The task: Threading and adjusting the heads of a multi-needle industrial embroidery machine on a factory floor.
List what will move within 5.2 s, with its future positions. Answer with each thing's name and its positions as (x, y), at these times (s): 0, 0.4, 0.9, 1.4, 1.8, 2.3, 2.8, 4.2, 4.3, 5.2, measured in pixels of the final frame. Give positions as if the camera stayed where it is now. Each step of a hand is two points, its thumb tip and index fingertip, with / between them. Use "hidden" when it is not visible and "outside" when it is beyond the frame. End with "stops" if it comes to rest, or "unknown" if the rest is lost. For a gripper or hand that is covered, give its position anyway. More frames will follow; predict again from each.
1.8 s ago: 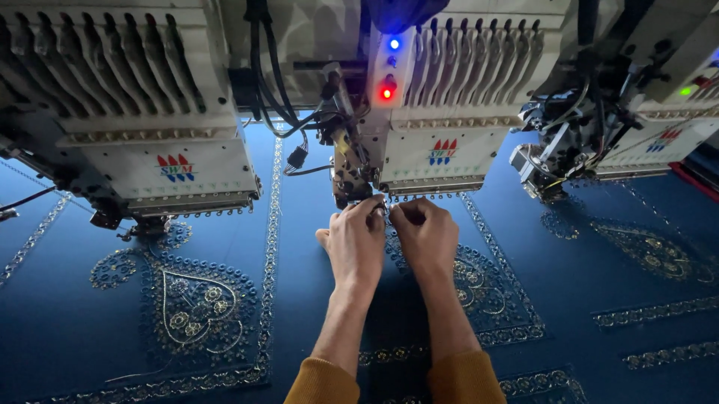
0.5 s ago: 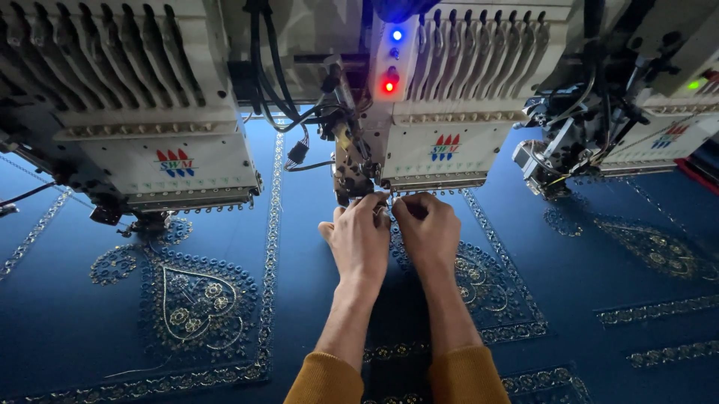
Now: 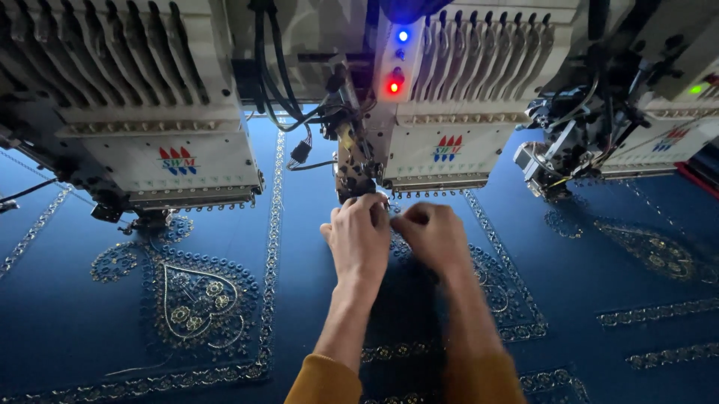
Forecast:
thin embroidery thread: (391, 213) (403, 231) (392, 226) (388, 224) (392, 216) (397, 214) (395, 211) (390, 207) (388, 206) (387, 218)
left hand: (379, 206)/(385, 199) (393, 204)/(399, 200) (383, 219)/(388, 219) (396, 228)/(389, 223) (390, 212)/(390, 213) (395, 191)/(400, 240) (384, 191)/(397, 236) (366, 193)/(367, 198) (370, 199)/(373, 201) (377, 210)/(377, 209)
right hand: (393, 218)/(399, 221) (410, 282)/(416, 287) (399, 235)/(398, 239) (376, 254)/(376, 221) (399, 217)/(392, 221) (410, 216)/(402, 216) (404, 214)/(400, 213) (398, 209)/(396, 209) (396, 208)/(398, 208) (390, 220)/(390, 216)

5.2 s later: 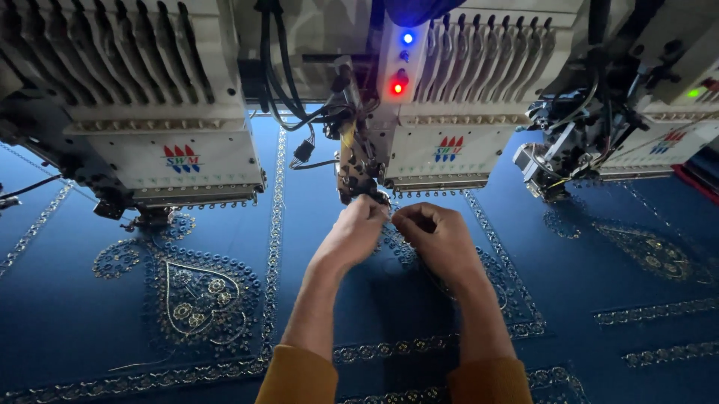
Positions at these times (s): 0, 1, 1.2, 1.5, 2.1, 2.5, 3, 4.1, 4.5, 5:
thin embroidery thread: (391, 217) (396, 206) (396, 203) (394, 211) (392, 216) (390, 211) (391, 212) (395, 202) stops
left hand: (380, 209)/(380, 208) (372, 198)/(375, 198) (380, 205)/(388, 199) (376, 189)/(382, 217) (381, 215)/(382, 215) (377, 203)/(380, 209) (378, 211)/(380, 211) (381, 213)/(387, 191) stops
right hand: (395, 218)/(394, 214) (401, 209)/(403, 209) (402, 202)/(405, 204) (397, 210)/(400, 214) (395, 218)/(392, 213) (393, 212)/(390, 209) (398, 212)/(395, 208) (404, 200)/(406, 203) stops

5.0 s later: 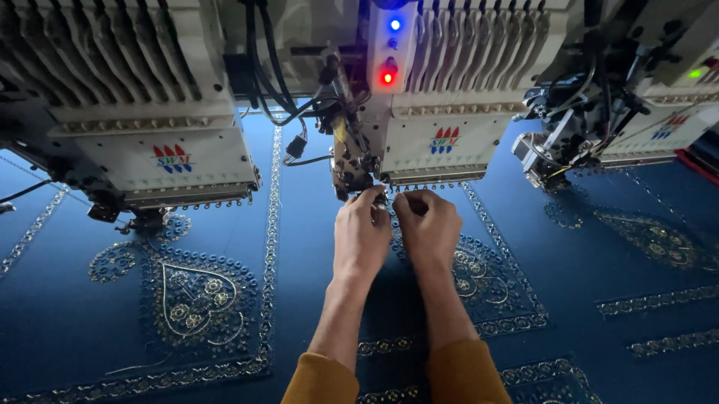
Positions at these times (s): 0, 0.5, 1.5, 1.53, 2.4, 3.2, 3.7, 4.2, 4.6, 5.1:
thin embroidery thread: (391, 198) (390, 197) (389, 197) (390, 197) (389, 198) (391, 193) (394, 190) (363, 202) (328, 206) (326, 196)
left hand: (376, 207)/(383, 184) (375, 207)/(382, 184) (378, 209)/(386, 179) (378, 209)/(385, 179) (378, 212)/(384, 195) (380, 204)/(387, 181) (385, 201)/(384, 192) (328, 214)/(330, 212) (269, 216)/(264, 221) (272, 204)/(284, 196)
right hand: (399, 192)/(400, 196) (399, 192)/(399, 195) (398, 195)/(399, 194) (398, 196)/(399, 194) (398, 196)/(400, 195) (401, 192)/(402, 190) (403, 193)/(402, 186) (411, 207)/(395, 200) (402, 211)/(393, 195) (400, 212)/(391, 195)

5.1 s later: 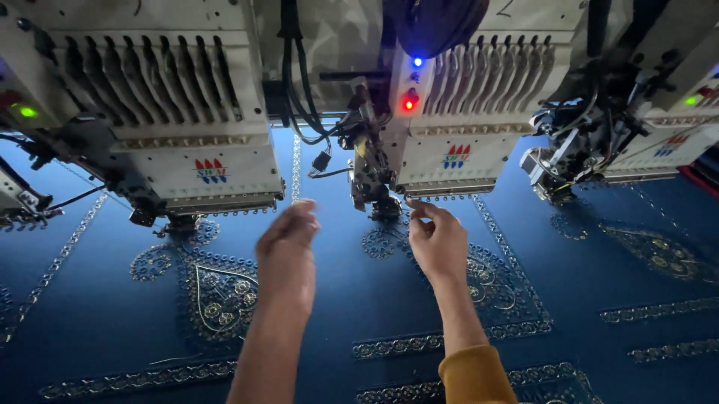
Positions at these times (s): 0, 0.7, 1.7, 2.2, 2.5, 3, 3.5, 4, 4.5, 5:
thin embroidery thread: (351, 208) (354, 219) (385, 220) (391, 223) (389, 222) (396, 226) (397, 230) (375, 220) hidden hidden
left hand: (302, 214)/(313, 207) (309, 225)/(318, 229) (377, 240)/(374, 245) (384, 243)/(383, 249) (379, 240)/(379, 247) (392, 243)/(394, 249) (402, 246)/(403, 251) (365, 228)/(372, 238) (362, 248)/(379, 261) unknown
right hand: (416, 222)/(407, 206) (416, 223)/(398, 213) (412, 218)/(407, 205) (411, 228)/(403, 213) (406, 234)/(399, 208) (405, 221)/(417, 237) (437, 210)/(435, 221) (422, 185)/(407, 182) (392, 216)/(382, 194) unknown

